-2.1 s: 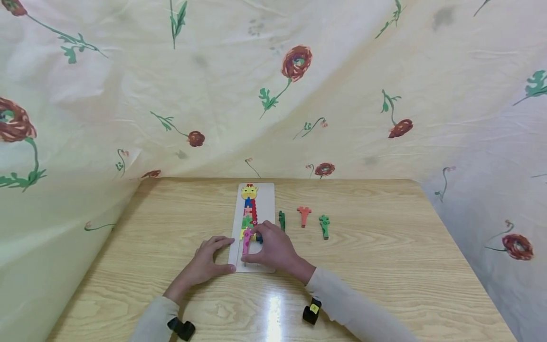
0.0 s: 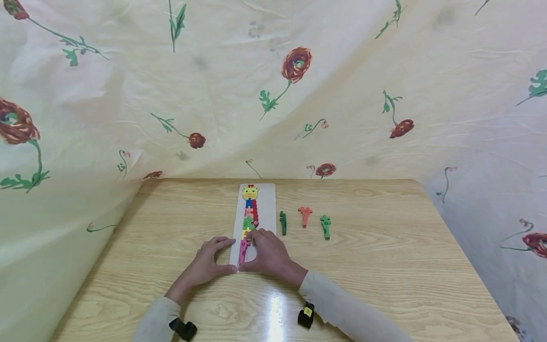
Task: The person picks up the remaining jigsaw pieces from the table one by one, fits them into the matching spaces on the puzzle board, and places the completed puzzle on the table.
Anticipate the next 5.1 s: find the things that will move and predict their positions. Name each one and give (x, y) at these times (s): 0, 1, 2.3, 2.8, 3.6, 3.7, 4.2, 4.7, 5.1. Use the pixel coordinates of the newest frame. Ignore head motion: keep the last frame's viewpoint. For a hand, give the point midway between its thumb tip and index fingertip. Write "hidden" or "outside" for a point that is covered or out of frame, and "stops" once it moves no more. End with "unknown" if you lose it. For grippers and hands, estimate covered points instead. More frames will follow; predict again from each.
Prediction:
right hand: (251, 254) (268, 235) (336, 219) (338, 225) (336, 228) (336, 228) (336, 230) (337, 228) (335, 222)

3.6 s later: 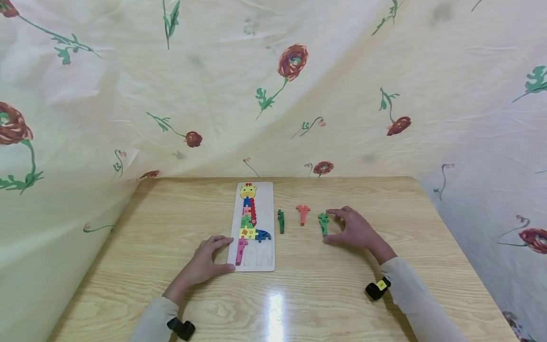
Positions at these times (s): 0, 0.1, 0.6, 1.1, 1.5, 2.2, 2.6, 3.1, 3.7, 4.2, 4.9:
light green giraffe leg puzzle piece: (324, 223) (324, 223) (324, 223) (324, 221) (323, 216) (311, 214) (294, 220) (277, 226) (262, 235) (254, 239) (249, 247)
right hand: (334, 226) (333, 227) (334, 228) (334, 226) (332, 221) (320, 220) (303, 224) (287, 232) (271, 240) (262, 244) (257, 250)

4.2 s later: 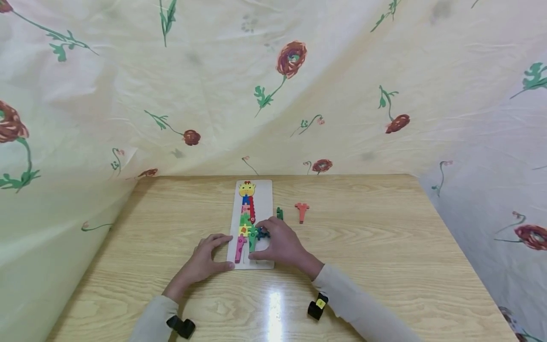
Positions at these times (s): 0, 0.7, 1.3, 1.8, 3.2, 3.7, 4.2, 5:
light green giraffe leg puzzle piece: (253, 237) (248, 245) stops
right hand: (261, 242) (257, 248) (257, 249) (257, 250) (288, 224) (307, 212) (313, 210) (312, 212)

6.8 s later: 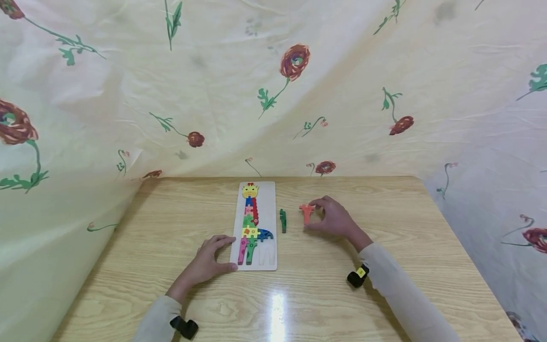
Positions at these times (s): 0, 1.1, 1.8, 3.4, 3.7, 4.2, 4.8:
orange giraffe leg puzzle piece: (307, 213) (285, 223) (270, 237) (263, 247) stops
right hand: (315, 217) (294, 228) (279, 243) (271, 251) (271, 251) (273, 248) (281, 234)

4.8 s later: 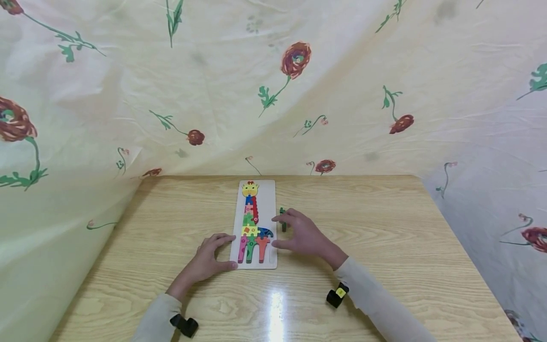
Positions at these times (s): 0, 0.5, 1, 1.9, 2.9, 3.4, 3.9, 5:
dark green giraffe leg puzzle piece: (283, 219) (283, 219) (283, 219) (284, 217) (284, 216) (287, 215) (286, 217) (275, 237)
right hand: (281, 233) (290, 219) (291, 219) (291, 220) (293, 220) (295, 220) (293, 222) (283, 243)

